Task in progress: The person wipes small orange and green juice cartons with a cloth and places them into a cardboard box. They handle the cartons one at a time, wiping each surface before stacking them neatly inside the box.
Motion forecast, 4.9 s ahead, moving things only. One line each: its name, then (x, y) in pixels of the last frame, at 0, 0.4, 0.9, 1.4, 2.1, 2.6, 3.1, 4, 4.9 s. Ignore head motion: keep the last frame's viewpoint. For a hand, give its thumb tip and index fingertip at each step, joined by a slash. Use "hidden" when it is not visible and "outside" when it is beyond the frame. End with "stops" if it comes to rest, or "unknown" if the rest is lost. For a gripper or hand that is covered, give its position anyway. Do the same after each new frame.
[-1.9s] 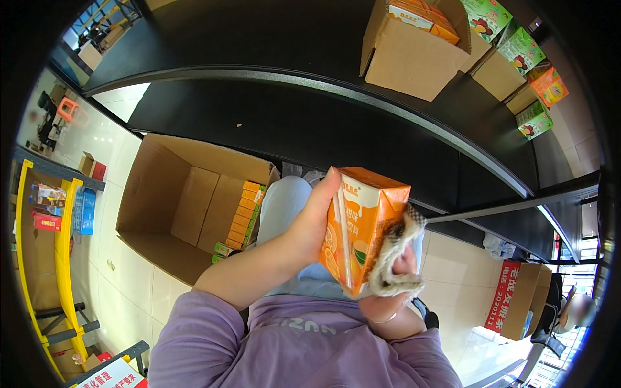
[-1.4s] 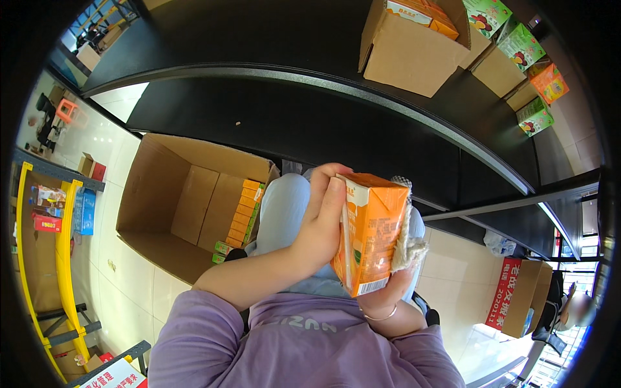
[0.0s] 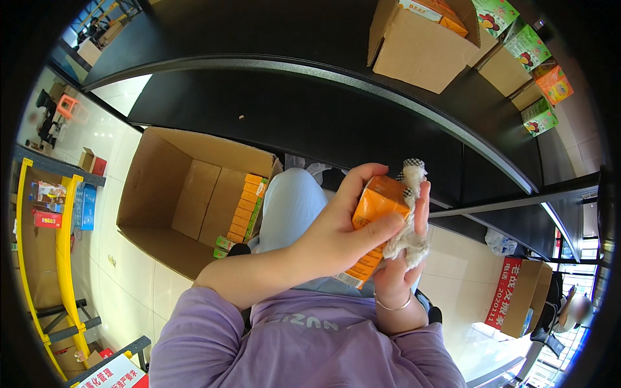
orange juice carton: (376, 225) (359, 214) (359, 210) (370, 213) (388, 203) (380, 209) (363, 206) (353, 192) (359, 199)
white cleaning cloth: (410, 221) (371, 244) (373, 273) (397, 246) (399, 239) (409, 233) (388, 253) (341, 263) (394, 254)
left hand: (395, 216)/(390, 171) (343, 152)/(381, 161) (329, 141)/(380, 156) (388, 221)/(375, 149) (385, 193)/(374, 155) (379, 187)/(378, 169) (330, 151)/(369, 159) (316, 139)/(365, 149) (327, 140)/(375, 154)
right hand: (390, 247)/(413, 196) (364, 281)/(356, 253) (386, 304)/(364, 284) (409, 238)/(400, 198) (408, 229)/(415, 193) (407, 236)/(424, 191) (385, 265)/(382, 236) (332, 270)/(318, 270) (384, 277)/(391, 273)

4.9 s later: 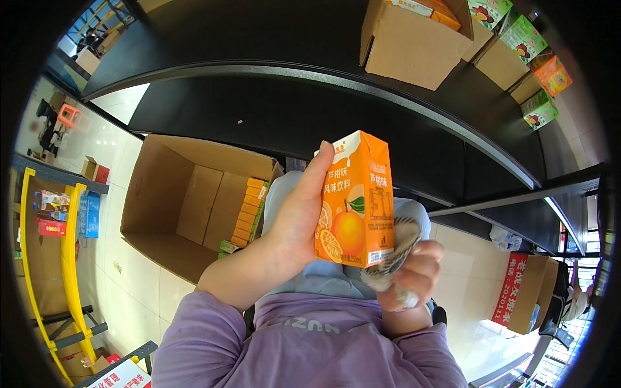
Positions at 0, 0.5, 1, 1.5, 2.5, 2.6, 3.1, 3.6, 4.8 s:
orange juice carton: (355, 201) (370, 223) (381, 210) (390, 213) (393, 222) (393, 222) (392, 217) (385, 209) (376, 238)
white cleaning cloth: (393, 256) (422, 232) (408, 229) (417, 227) (358, 221) (358, 221) (357, 220) (404, 235) (415, 254)
left hand: (321, 143)/(370, 155) (355, 169)/(377, 173) (363, 191)/(365, 167) (378, 236)/(384, 169) (387, 247)/(378, 180) (382, 244)/(378, 178) (381, 246)/(373, 179) (383, 239)/(372, 175) (367, 268)/(373, 206)
right hand: (382, 279)/(390, 275) (415, 238)/(418, 206) (374, 250)/(419, 189) (393, 252)/(418, 181) (407, 245)/(402, 187) (405, 245)/(403, 187) (389, 250)/(402, 188) (364, 253)/(408, 189) (369, 252)/(404, 210)

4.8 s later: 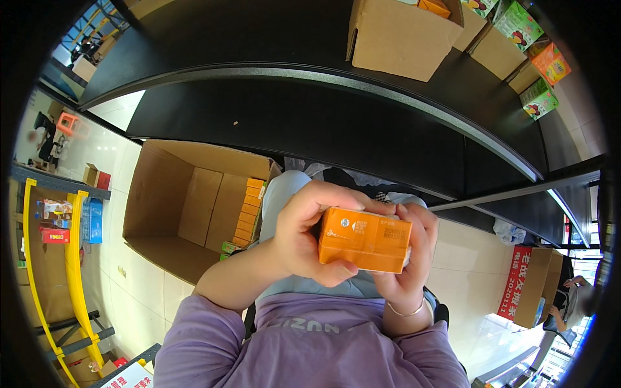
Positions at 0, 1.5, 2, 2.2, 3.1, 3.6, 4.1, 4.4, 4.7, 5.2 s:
orange juice carton: (365, 240) (477, 31) outside outside outside outside stops
white cleaning cloth: (408, 255) (524, 83) (486, 12) (485, 14) (469, 40) (467, 43) (515, 28) (482, 78) (480, 83) (480, 83)
left hand: (356, 271)/(357, 207) (463, 125)/outside outside outside (381, 13)/outside (388, 11)/outside outside (173, 98)/(184, 93) (189, 217)/(196, 216) (231, 266)/(235, 268)
right hand: (361, 253)/(395, 210) (481, 91)/(497, 30) outside outside (424, 18)/(429, 11) (418, 17)/(422, 6) outside (484, 91)/(485, 57) (445, 138)/(437, 119) (275, 203)/(267, 196)

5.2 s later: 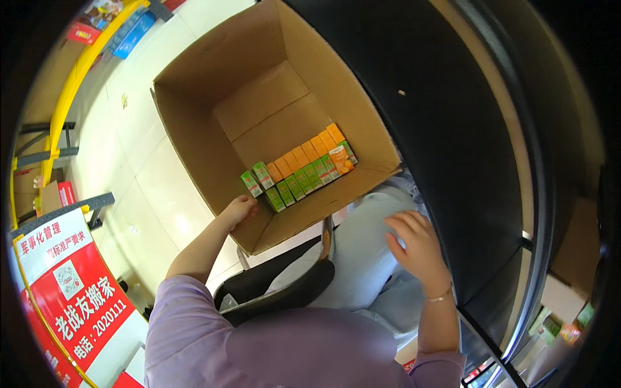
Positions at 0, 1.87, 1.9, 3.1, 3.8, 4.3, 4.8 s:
orange juice carton: (341, 159) (325, 149) (324, 149) (387, 203) (480, 376) (515, 384) (550, 336)
left hand: (256, 200)/(257, 203) (334, 151)/(319, 161) (334, 152)/(319, 160) (375, 256)/(386, 175) (448, 360)/(496, 336) (495, 378)/(533, 356) (540, 333)/(563, 312)
right hand: (392, 235)/(391, 221) (327, 158)/(333, 163) (327, 157)/(333, 163) (356, 230)/(370, 193) (434, 358)/(465, 327) (484, 360)/(513, 349) (526, 327)/(548, 320)

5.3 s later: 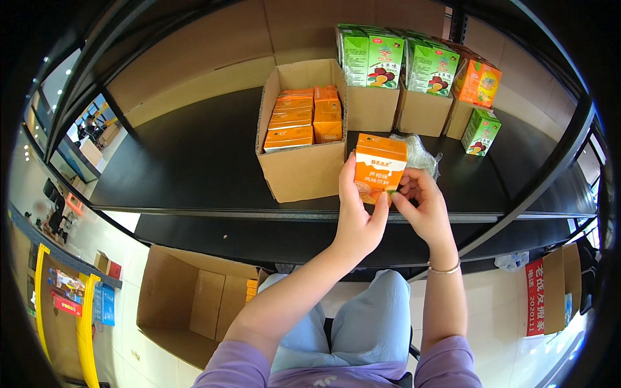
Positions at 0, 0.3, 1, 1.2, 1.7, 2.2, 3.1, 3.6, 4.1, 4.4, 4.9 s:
white cleaning cloth: (419, 157) (419, 157) (420, 166) (437, 182) (444, 246) (416, 263) (412, 154) (423, 209) (358, 278) (343, 273) (281, 289)
orange juice carton: (379, 168) (381, 166) (379, 167) (379, 167) (379, 167) (379, 167) (380, 168) (381, 231) (301, 310) (288, 307) (272, 306)
left hand: (385, 198)/(354, 156) (382, 222)/(362, 183) (423, 217)/(443, 184) (425, 222)/(442, 199) (428, 242)/(449, 229) (403, 232)/(403, 220) (378, 200)/(353, 164) (378, 248)/(355, 214) (332, 336)/(298, 288) (315, 328)/(283, 287) (300, 317)/(279, 282)
right hand: (393, 198)/(401, 175) (399, 191)/(402, 175) (431, 215)/(433, 198) (449, 221)/(450, 206) (450, 260)/(452, 243) (435, 251)/(424, 241) (413, 163)/(396, 150) (422, 244)/(400, 205) (340, 323)/(328, 273) (337, 310)/(325, 263) (260, 345)/(258, 307)

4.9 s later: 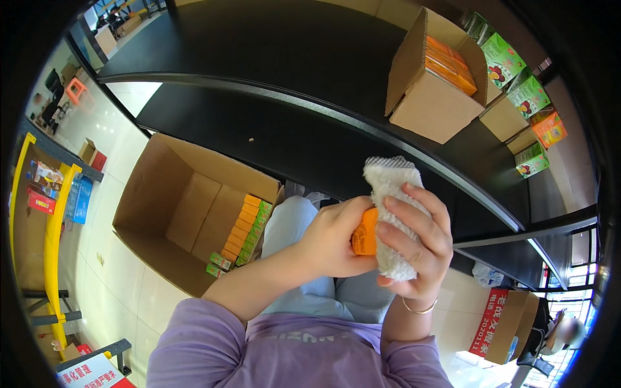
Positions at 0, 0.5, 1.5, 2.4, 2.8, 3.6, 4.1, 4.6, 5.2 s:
white cleaning cloth: (395, 215) (424, 244) (407, 195) (368, 252) (379, 233) (436, 206) (376, 198) (362, 234) (396, 257)
orange juice carton: (369, 233) (379, 237) (380, 230) (375, 202) (369, 209) (354, 229) (319, 210) (328, 198) (366, 228)
left hand: (379, 253)/(377, 207) (397, 276)/(391, 233) (385, 218)/(387, 206) (346, 176)/(370, 180) (337, 173)/(373, 179) (342, 180)/(375, 183) (305, 157)/(352, 162) (306, 153)/(354, 160) (345, 187)/(375, 191)
right hand: (367, 282)/(378, 231) (483, 283)/(427, 276) (408, 213)/(399, 190) (358, 285)/(350, 264) (370, 268)/(363, 245) (483, 227)/(461, 173) (355, 252)/(348, 202) (351, 281)/(338, 251) (391, 294)/(378, 268)

